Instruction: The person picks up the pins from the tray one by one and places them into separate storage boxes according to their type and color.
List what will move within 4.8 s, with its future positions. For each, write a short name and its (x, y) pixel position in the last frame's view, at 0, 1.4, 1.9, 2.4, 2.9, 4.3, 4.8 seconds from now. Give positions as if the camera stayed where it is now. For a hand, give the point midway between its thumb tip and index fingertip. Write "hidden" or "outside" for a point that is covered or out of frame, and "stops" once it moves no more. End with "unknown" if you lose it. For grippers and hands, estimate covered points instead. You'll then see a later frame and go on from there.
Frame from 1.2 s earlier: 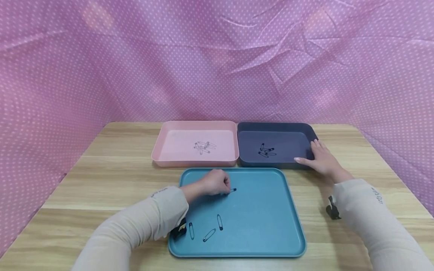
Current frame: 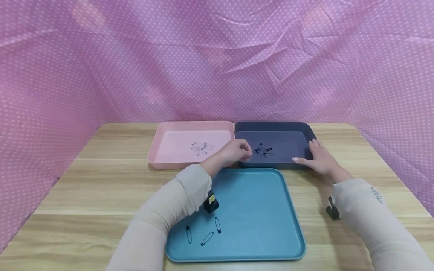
black safety pin: (254, 154) hidden (259, 146) (259, 147) hidden hidden hidden

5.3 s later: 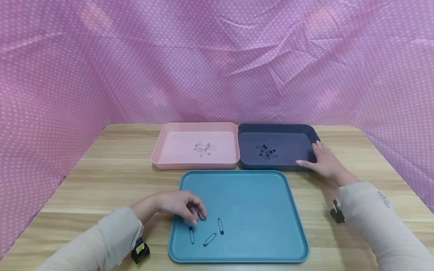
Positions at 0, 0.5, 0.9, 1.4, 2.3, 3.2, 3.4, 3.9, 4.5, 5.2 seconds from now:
black safety pin: (192, 236) (192, 236) (191, 235) (200, 226) (238, 167) (265, 147) (266, 146) (271, 146) (270, 148) (270, 150)
left hand: (198, 219) (194, 230) (191, 233) (197, 221) (234, 165) (260, 145) (263, 145) (268, 145) stops

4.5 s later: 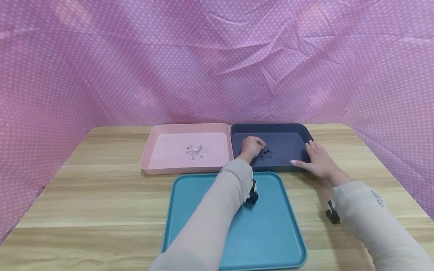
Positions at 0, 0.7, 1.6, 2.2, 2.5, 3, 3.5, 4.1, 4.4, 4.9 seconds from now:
left hand: (262, 146) (261, 146) (261, 143) (251, 149) (246, 152) (239, 168) (228, 188) (220, 215) (217, 221) (214, 226)

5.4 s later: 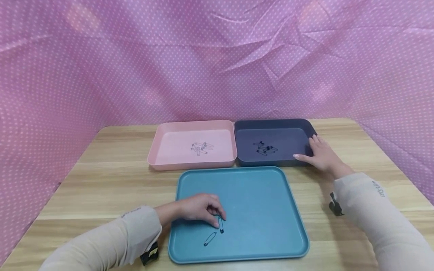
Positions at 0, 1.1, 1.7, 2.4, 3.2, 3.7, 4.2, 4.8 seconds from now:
black safety pin: (220, 224) (225, 206) (251, 171) (266, 147) (265, 142) (264, 144) (265, 146) hidden
left hand: (219, 222) (221, 205) (246, 171) (260, 146) (259, 142) stops

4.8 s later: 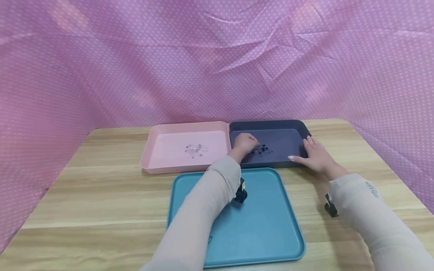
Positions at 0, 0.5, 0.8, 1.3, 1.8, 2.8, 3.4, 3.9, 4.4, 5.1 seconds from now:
black safety pin: (210, 240) (210, 240) (210, 240) (210, 240) (210, 240) (210, 240) (210, 238) (210, 232) (210, 214) (223, 177)
left hand: (255, 143) (255, 149) (253, 155) (243, 170) (230, 187) (209, 225) (208, 236) (206, 231) (208, 212) (222, 175)

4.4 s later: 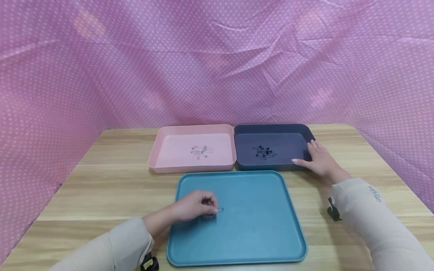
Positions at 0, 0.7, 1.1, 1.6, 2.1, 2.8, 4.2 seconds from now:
black safety pin: (217, 211) (230, 176) (237, 160) (247, 149) (253, 146) (258, 145) hidden
left hand: (215, 210) (228, 175) (236, 158) (244, 147) (249, 145) (254, 145) (254, 145)

